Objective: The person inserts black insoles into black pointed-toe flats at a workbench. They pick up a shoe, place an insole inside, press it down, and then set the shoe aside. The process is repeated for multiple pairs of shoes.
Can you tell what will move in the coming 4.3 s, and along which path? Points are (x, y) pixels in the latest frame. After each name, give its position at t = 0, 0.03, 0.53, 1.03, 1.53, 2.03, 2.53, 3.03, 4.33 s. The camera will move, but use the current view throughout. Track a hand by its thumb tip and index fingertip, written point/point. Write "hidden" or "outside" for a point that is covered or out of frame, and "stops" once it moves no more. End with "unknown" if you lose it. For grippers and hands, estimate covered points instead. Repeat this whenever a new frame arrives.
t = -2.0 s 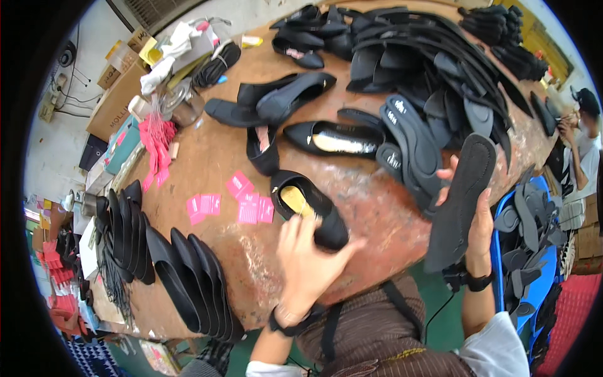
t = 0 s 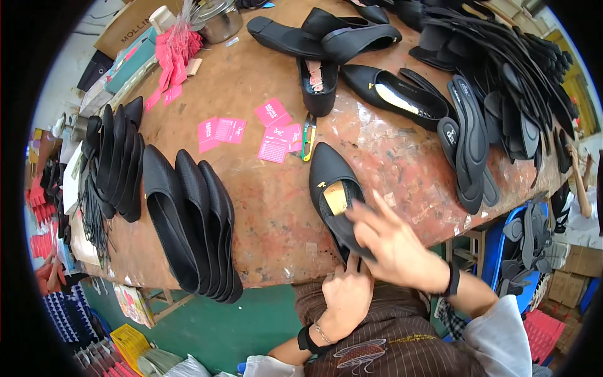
black pointed flat with gold charm: (337, 200) (339, 199) (335, 198) (340, 193) (340, 193) (162, 198) (159, 217) hidden hidden
black insole: (352, 232) (354, 233) (342, 216) (345, 217) (349, 214) hidden hidden hidden hidden
black insole: hidden hidden hidden hidden hidden (470, 120) (466, 124) (460, 121) (467, 152)
left hand: (372, 269)/(363, 256) (371, 272)/(363, 259) (375, 266)/(366, 253) (375, 266)/(366, 255) (371, 261)/(365, 246) (205, 267)/(195, 267) (233, 265)/(174, 277) (166, 261)/(124, 268) (435, 147)/(429, 120)
right hand: (367, 244)/(359, 233) (368, 247)/(360, 235) (348, 210)/(340, 186) (344, 202)/(337, 175) (349, 199)/(343, 194) (456, 157)/(472, 135) (459, 149)/(491, 139) (458, 140)/(470, 135) (467, 161)/(466, 152)

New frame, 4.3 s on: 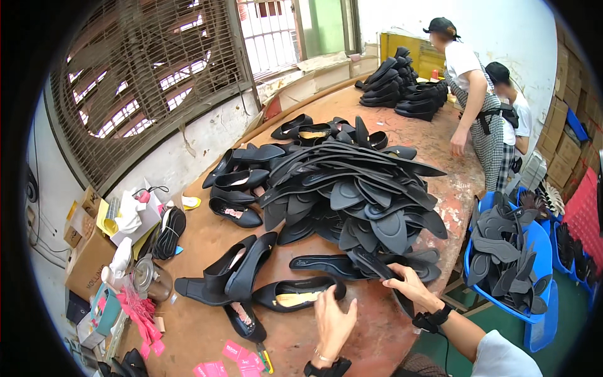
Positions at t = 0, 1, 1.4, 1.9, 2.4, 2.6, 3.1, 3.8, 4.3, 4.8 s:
black pointed flat with gold charm: (300, 295) outside outside outside outside (326, 376) (332, 367) (330, 369) (332, 375) outside
black insole: (382, 273) (337, 375) outside outside (323, 374) (326, 371) outside (342, 376) outside hidden
left hand: (351, 302)/(333, 289) outside outside outside outside outside outside outside outside outside
right hand: (385, 283)/(383, 271) outside outside outside outside (328, 359)/(320, 337) outside (342, 366)/(327, 353) (335, 365)/(324, 354) (363, 369)/(349, 366)

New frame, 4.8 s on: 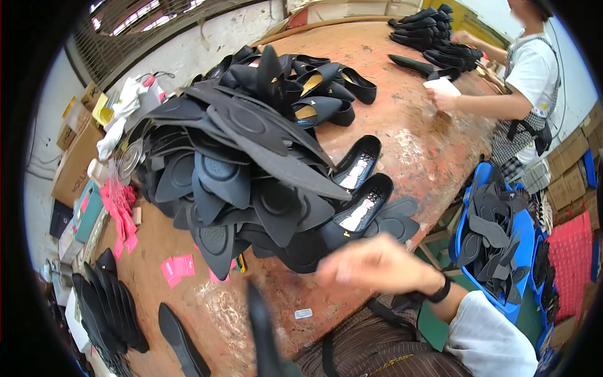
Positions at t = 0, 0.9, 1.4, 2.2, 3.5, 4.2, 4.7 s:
black pointed flat with gold charm: (264, 330) hidden hidden hidden (143, 323) stops
large pile of black insoles: (240, 170) (236, 162) (218, 163) (145, 131) (412, 130) stops
black insole: hidden hidden hidden hidden hidden (337, 193) (399, 227)
black insole: hidden hidden hidden hidden (281, 266) (206, 289) (206, 289)
left hand: outside (195, 238)/(207, 232) (168, 235)/(167, 216) (145, 234)/(157, 217) (320, 285)/(295, 261) (372, 247)/(374, 228) (296, 360)/(274, 347)
right hand: (348, 277)/(332, 271) (280, 162)/(308, 142) (280, 147)/(282, 143) (322, 112)/(273, 91) (428, 205)/(427, 196) (350, 180)/(334, 182) (408, 201)/(377, 194)

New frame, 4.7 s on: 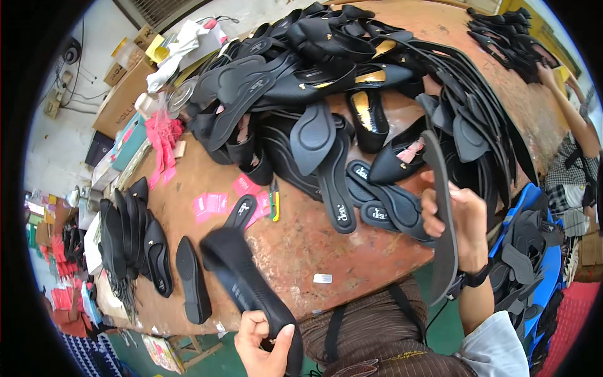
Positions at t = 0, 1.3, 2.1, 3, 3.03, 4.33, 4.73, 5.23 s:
black pointed flat with gold charm: (250, 287) (310, 289) (329, 260) (328, 249) (328, 249) (158, 269) (154, 279) (150, 278)
black insole: (441, 217) (323, 281) (326, 254) (328, 269) (326, 267) (161, 277) (157, 281) (153, 285)
black insole: (237, 217) (237, 217) (237, 217) (237, 217) (237, 217) (237, 217) (202, 237) (312, 239)
left hand: (297, 325)/(280, 307) (308, 320)/(257, 292) (358, 312)/(348, 293) (362, 312)/(351, 300) (362, 312)/(351, 301) (203, 305)/(176, 298) (184, 303)/(168, 298) (184, 311)/(173, 313)
right hand: (457, 192)/(427, 176) (301, 311)/(289, 301) (322, 235)/(326, 217) (335, 270)/(324, 242) (337, 276)/(324, 247) (248, 237)/(247, 235) (239, 230)/(240, 229) (325, 214)/(312, 217)

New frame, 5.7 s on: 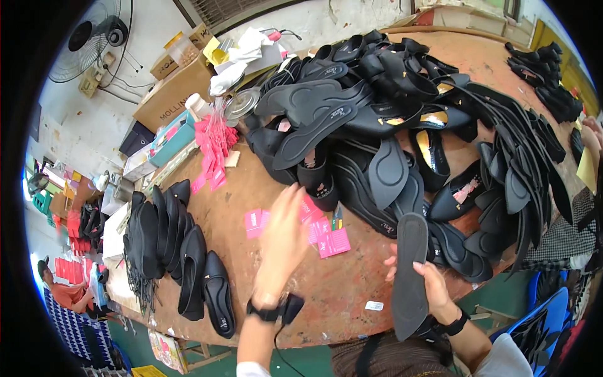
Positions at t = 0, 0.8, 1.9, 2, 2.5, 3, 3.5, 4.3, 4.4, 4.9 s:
black insole: (411, 275) (416, 294) (361, 301) (356, 296) (374, 317) (362, 297) (360, 294) hidden hidden hidden
black pointed flat with gold charm: hidden (348, 315) (360, 304) (355, 299) (365, 284) (361, 281) (358, 277) (343, 273) (344, 272) hidden
black insole: (411, 193) (411, 193) (411, 193) (411, 193) (411, 193) (411, 193) (411, 193) (411, 193) (411, 193) (402, 214)
left hand: (299, 220)/(292, 194) (330, 345)/(321, 336) (342, 332)/(323, 325) (350, 335)/(329, 325) (387, 344)/(382, 330) (394, 336)/(383, 332) (392, 334)/(382, 329) (386, 331)/(377, 315) (387, 333)/(377, 316) (202, 324)/(189, 307)
right hand: (415, 262)/(393, 250) (405, 314)/(393, 301) (368, 314)/(355, 307) (370, 301)/(360, 293) (386, 333)/(375, 323) (366, 296)/(359, 273) (358, 290)/(350, 272) (341, 280)/(345, 270) (345, 277)/(345, 267) (397, 215)/(411, 192)

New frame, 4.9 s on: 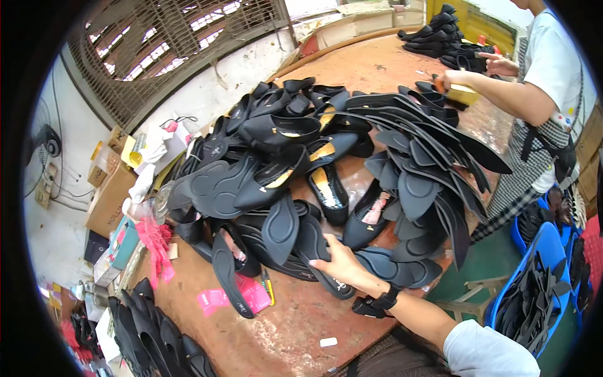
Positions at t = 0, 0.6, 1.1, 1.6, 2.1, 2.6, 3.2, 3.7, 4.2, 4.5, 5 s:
black pointed flat with gold charm: (273, 179) (282, 172) (258, 369) (311, 344) (306, 351) (305, 348) (313, 324) (316, 319) stops
black insole: (320, 256) (414, 239) (379, 299) (360, 308) (324, 340) (322, 336) (318, 322) (321, 327) stops
left hand: outside (280, 202)/(273, 181) (299, 362)/(283, 351) outside/(297, 374) (320, 373)/(263, 367) (293, 371)/(284, 362) (363, 358)/(347, 346) (366, 356)/(349, 344) (366, 356)/(353, 347) (366, 355)/(357, 357) (362, 356)/(352, 347)
right hand: (314, 260)/(323, 232) (433, 252)/(412, 243) (375, 292)/(364, 289) (359, 330)/(340, 312) (310, 374)/(295, 366) (311, 374)/(294, 372) (310, 319)/(304, 306) (325, 327)/(308, 315) (331, 329)/(313, 306) (332, 335)/(308, 315) (316, 323)/(309, 308)

